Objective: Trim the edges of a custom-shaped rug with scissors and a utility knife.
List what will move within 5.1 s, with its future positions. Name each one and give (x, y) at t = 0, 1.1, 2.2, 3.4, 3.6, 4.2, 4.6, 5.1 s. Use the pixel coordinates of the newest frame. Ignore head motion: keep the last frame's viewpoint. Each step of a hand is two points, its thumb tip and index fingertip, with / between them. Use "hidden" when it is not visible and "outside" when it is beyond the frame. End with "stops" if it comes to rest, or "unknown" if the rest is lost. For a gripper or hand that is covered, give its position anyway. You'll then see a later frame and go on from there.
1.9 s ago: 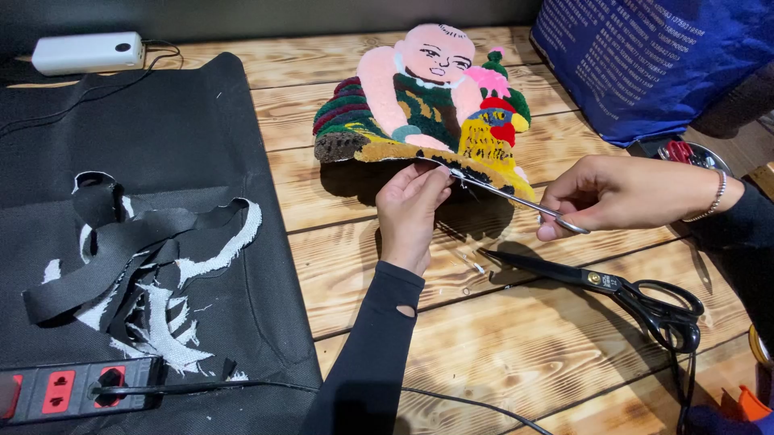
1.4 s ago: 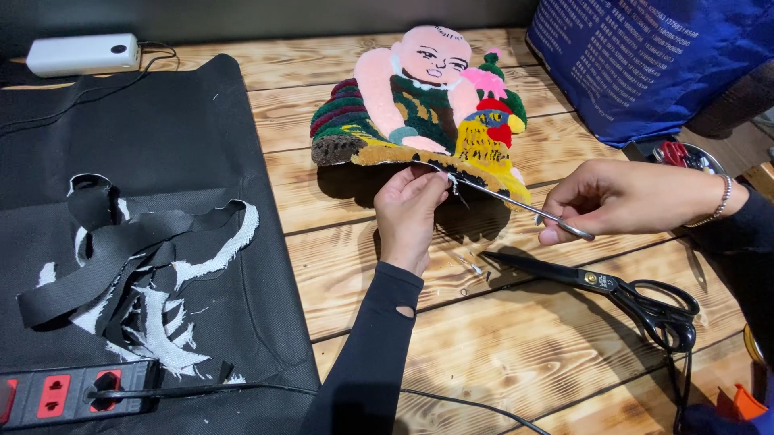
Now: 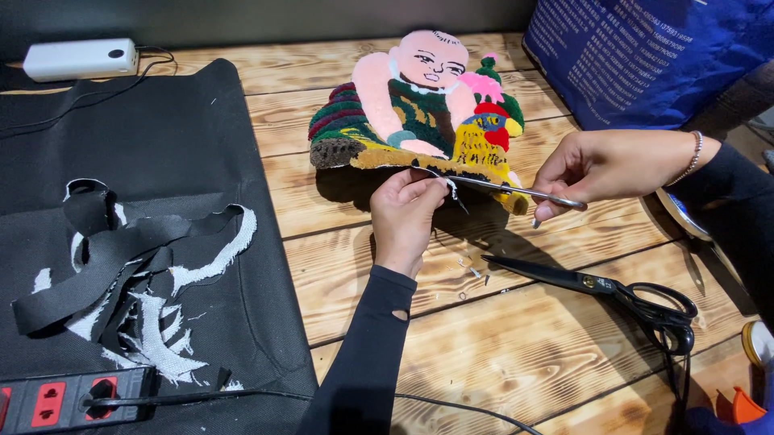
small silver scissors: (513, 191) (511, 192) (509, 197) (509, 205) (506, 206) (505, 214) (502, 209) (506, 204)
right hand: (546, 208)/(561, 216) (545, 213)/(545, 224) (542, 227)/(577, 215) (540, 239)/(555, 241) (535, 243)/(563, 244) (527, 250)/(557, 256) (525, 245)/(542, 253) (538, 240)/(561, 241)

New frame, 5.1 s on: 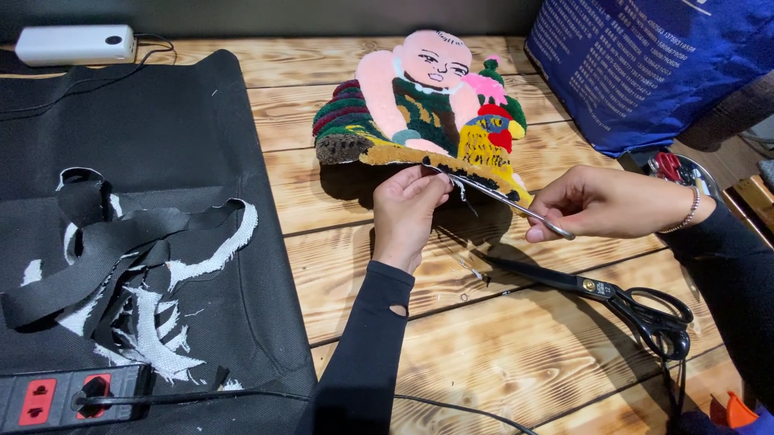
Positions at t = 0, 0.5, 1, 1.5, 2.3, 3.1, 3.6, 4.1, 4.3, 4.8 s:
small silver scissors: (505, 203) (529, 200) (537, 194) (512, 199) (511, 196) (507, 209) stops
right hand: (537, 240)/(559, 242) (556, 234)/(581, 244) (563, 227)/(583, 235) (538, 231)/(578, 225) (535, 226)/(565, 230) (529, 240)/(533, 250) (530, 241)/(541, 254) (529, 243)/(567, 247) (530, 245)/(529, 252) (533, 242)/(537, 256)

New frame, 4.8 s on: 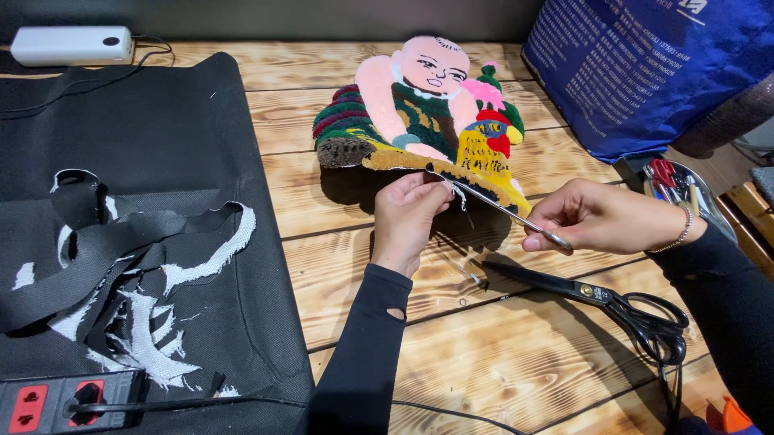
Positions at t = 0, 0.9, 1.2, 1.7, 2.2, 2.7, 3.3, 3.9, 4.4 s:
tufted rug with baby and rooster design: (422, 123) (422, 122) (421, 123) (422, 123) (425, 101) (430, 94) stops
small silver scissors: (509, 214) (509, 213) (514, 218) (513, 214) (517, 169) (524, 155) stops
left hand: (447, 185)/(447, 177) (448, 186)/(448, 177) (447, 186)/(447, 177) (446, 185)/(447, 175) (452, 148)/(452, 140) (459, 135)/(458, 129) stops
right hand: (532, 244)/(536, 258) (533, 246)/(538, 258) (538, 253)/(567, 255) (538, 245)/(543, 254) (545, 202)/(562, 213) (547, 189)/(564, 199) (548, 189)/(561, 200) (549, 191)/(569, 198) (548, 190)/(562, 204)

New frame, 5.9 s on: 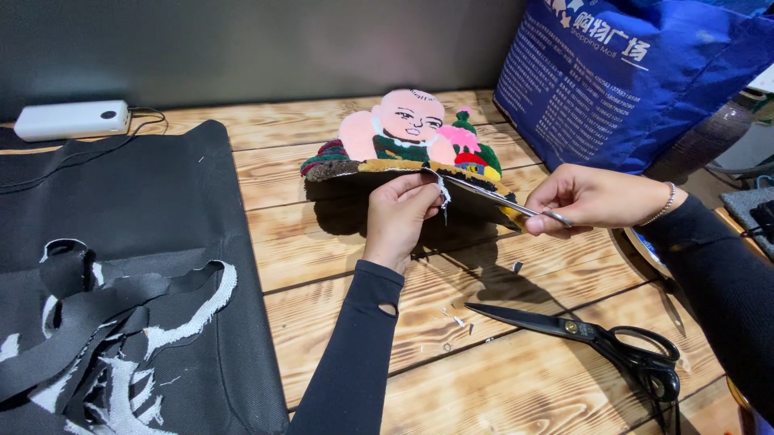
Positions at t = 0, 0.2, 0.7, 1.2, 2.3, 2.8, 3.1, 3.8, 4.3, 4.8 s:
small silver scissors: (503, 201) (499, 201) (499, 208) (496, 206) (502, 208) (494, 209) (494, 212) (500, 217) (496, 213) (491, 211)
left hand: (437, 187)/(439, 179) (437, 188)/(439, 181) (437, 196)/(440, 189) (432, 199)/(433, 194) (420, 188)/(422, 192) (421, 188)/(424, 195) (425, 194)/(426, 200) stops
right hand: (530, 227)/(557, 239) (524, 227)/(548, 240) (524, 233)/(544, 244) (523, 228)/(539, 243) (530, 233)/(545, 245) (518, 233)/(539, 244) (517, 236)/(533, 248) (529, 243)/(557, 247) (519, 242)/(554, 237) (515, 238)/(553, 230)

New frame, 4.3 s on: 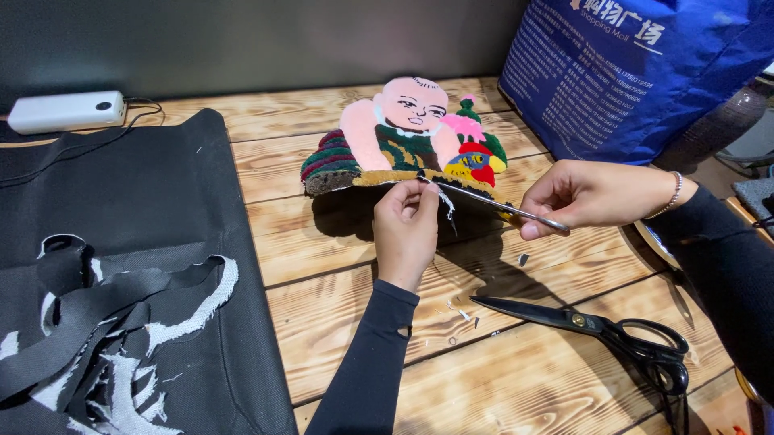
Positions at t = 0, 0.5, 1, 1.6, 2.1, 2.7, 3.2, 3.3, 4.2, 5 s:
right hand: (527, 235)/(562, 231) (523, 232)/(561, 223) (530, 231)/(545, 238) (536, 236)/(576, 220) (529, 233)/(562, 224) (538, 237)/(567, 238) (529, 231)/(555, 235) (531, 228)/(552, 238) (543, 239)/(566, 244) (525, 241)/(556, 238)

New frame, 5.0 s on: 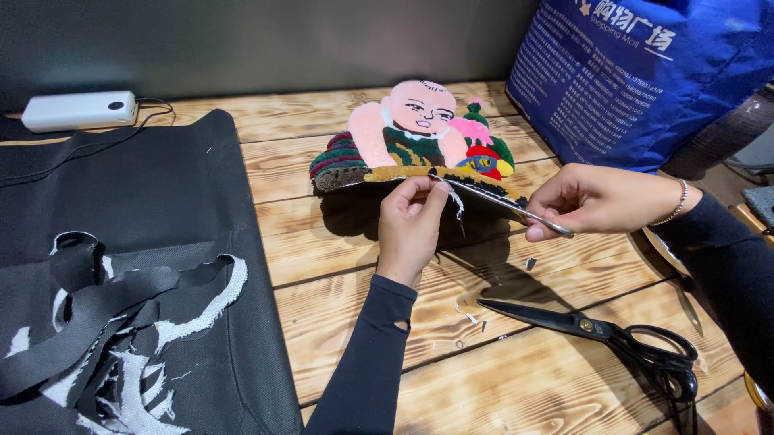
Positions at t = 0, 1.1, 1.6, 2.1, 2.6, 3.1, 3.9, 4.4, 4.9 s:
tufted rug with baby and rooster design: (415, 145) (417, 144) (417, 143) (417, 143) (416, 143) (416, 141) (432, 161) (415, 179) (386, 206)
small silver scissors: (510, 208) (509, 208) (507, 210) (508, 212) (506, 212) (535, 210) (557, 241) (551, 270) (529, 270)
left hand: (443, 185)/(445, 187) (444, 186)/(444, 188) (442, 187)/(443, 191) (439, 187)/(442, 189) (440, 188)/(441, 189) (438, 186)/(440, 189) (404, 184)/(415, 198) (376, 196)/(384, 203) (320, 208)/(333, 219)
right hand: (531, 238)/(562, 235) (533, 238)/(556, 244) (529, 239)/(559, 237) (531, 236)/(536, 250) (529, 243)/(545, 250) (552, 244)/(563, 248) (566, 268)/(566, 256) (545, 270)/(544, 256) (608, 240)/(610, 237)

